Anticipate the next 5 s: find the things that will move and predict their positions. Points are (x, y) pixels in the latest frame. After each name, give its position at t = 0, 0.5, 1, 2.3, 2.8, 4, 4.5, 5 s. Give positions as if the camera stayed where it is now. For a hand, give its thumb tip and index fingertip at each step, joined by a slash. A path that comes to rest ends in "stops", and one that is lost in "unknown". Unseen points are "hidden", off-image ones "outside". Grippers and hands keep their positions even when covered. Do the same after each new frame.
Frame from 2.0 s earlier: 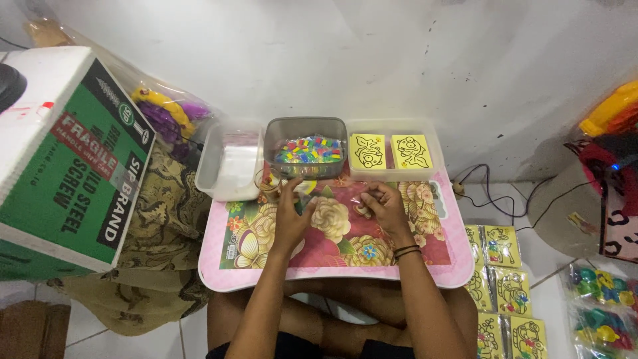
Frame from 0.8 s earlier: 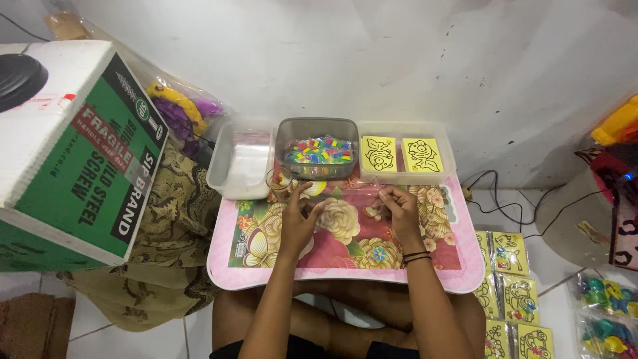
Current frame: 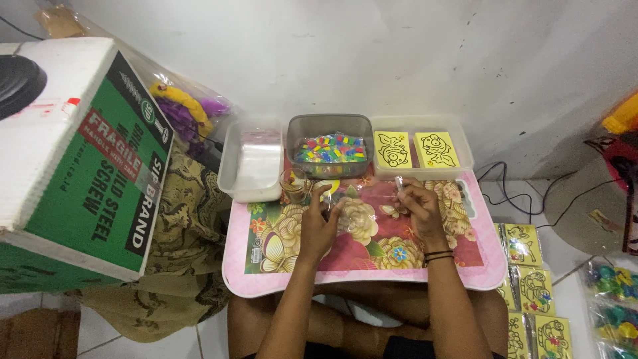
left hand: (340, 205)/(331, 188) (349, 212)/(338, 188) (351, 213)/(338, 187) (346, 209)/(333, 185) (345, 206)/(332, 184) (344, 203)/(332, 183) (342, 199)/(344, 200) (345, 204)/(340, 209)
right hand: (400, 193)/(397, 202) (396, 198)/(385, 202) (403, 188)/(385, 193) stops

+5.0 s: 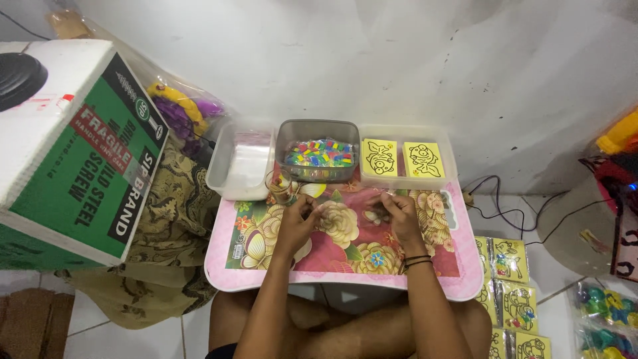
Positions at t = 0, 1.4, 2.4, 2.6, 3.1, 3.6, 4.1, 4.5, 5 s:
left hand: (325, 207)/(320, 211) (320, 210)/(319, 214) (343, 199)/(339, 207) (337, 201)/(334, 209) (334, 200)/(332, 209) (332, 201)/(331, 206) (327, 199)/(328, 209) stops
right hand: (381, 191)/(368, 200) (386, 187)/(372, 200) (386, 187)/(370, 197) (384, 194)/(368, 196) (384, 189)/(368, 210) (384, 194)/(367, 192) (399, 188)/(378, 192) (409, 158)/(407, 158) (389, 157)/(388, 140)

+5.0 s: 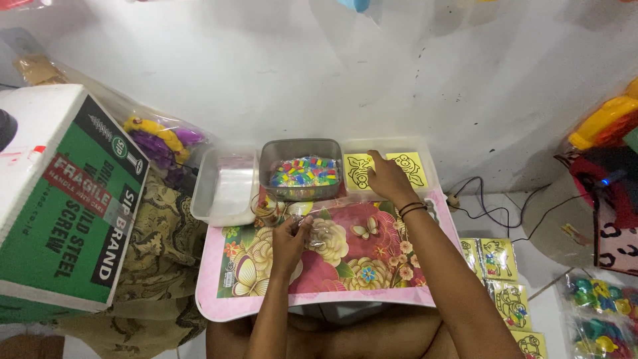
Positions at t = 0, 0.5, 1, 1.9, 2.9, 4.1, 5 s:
yellow fish picture card: (362, 171) (363, 166) (363, 166) (386, 206) (384, 209) (352, 221) (344, 226)
left hand: (311, 218)/(310, 231) (309, 218)/(310, 229) (308, 218)/(309, 226) (305, 217)/(306, 226) (311, 218)/(312, 224) (318, 223)/(321, 229) (322, 231)/(317, 221)
right hand: (370, 172)/(368, 155) (369, 166)/(376, 145) (367, 166)/(373, 159) (401, 214)/(416, 197) (398, 218)/(416, 209) (370, 215)/(380, 212) (362, 225)/(368, 217)

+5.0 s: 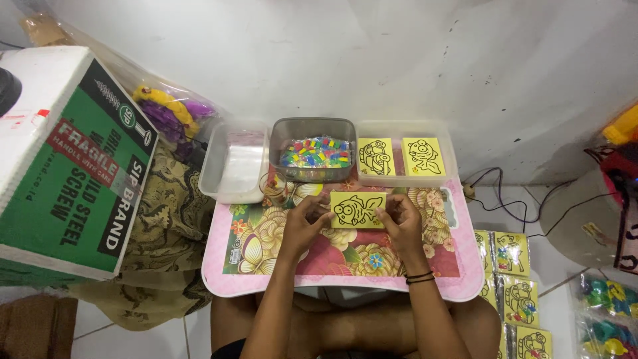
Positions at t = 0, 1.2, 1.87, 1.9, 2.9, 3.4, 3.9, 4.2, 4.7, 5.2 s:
yellow fish picture card: (358, 209) (337, 213) (335, 210) (335, 210) (336, 212) (336, 211) stops
left hand: (334, 214)/(330, 203) (339, 218)/(330, 208) (327, 208)/(328, 205) (326, 207)/(328, 204) (327, 208)/(330, 206) (329, 207)/(330, 203) (326, 206)/(326, 205) stops
right hand: (376, 210)/(383, 202) (370, 214)/(365, 206) (376, 208)/(369, 209) (378, 208)/(372, 211) (377, 210)/(368, 201) (375, 211)/(366, 209) (372, 213)/(364, 213) (369, 214)/(361, 217) (374, 216)/(365, 204) (370, 218)/(361, 217)

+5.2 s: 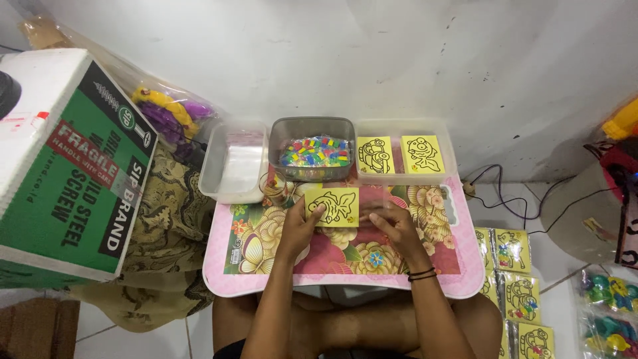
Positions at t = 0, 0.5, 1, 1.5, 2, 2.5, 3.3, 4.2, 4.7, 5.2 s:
yellow fish picture card: (332, 206) (333, 210) (332, 208) (334, 210) (331, 206) (333, 206) (341, 213) stops
left hand: (323, 204)/(324, 202) (324, 205)/(325, 204) (324, 204)/(324, 203) (325, 205)/(326, 203) (322, 203)/(323, 201) (326, 204)/(326, 202) (334, 213)/(334, 202) (337, 214)/(337, 205) (338, 215)/(333, 214) (335, 213)/(334, 215)
right hand: (369, 216)/(360, 216) (370, 215)/(362, 206) (369, 215)/(361, 214) (370, 217)/(363, 201) (367, 215)/(361, 216) (368, 215)/(361, 203) (368, 219)/(367, 214) stops

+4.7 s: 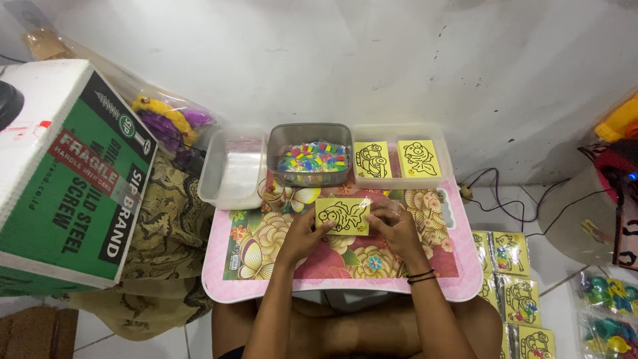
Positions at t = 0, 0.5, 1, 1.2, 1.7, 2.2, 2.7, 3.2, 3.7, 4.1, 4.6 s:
right hand: (366, 218)/(367, 219) (365, 219)/(366, 219) (373, 211)/(373, 217) (378, 208)/(375, 215) (383, 203)/(383, 211) (380, 203)/(382, 208) (381, 208)/(384, 213) (381, 209)/(387, 214) (384, 206)/(399, 205) stops

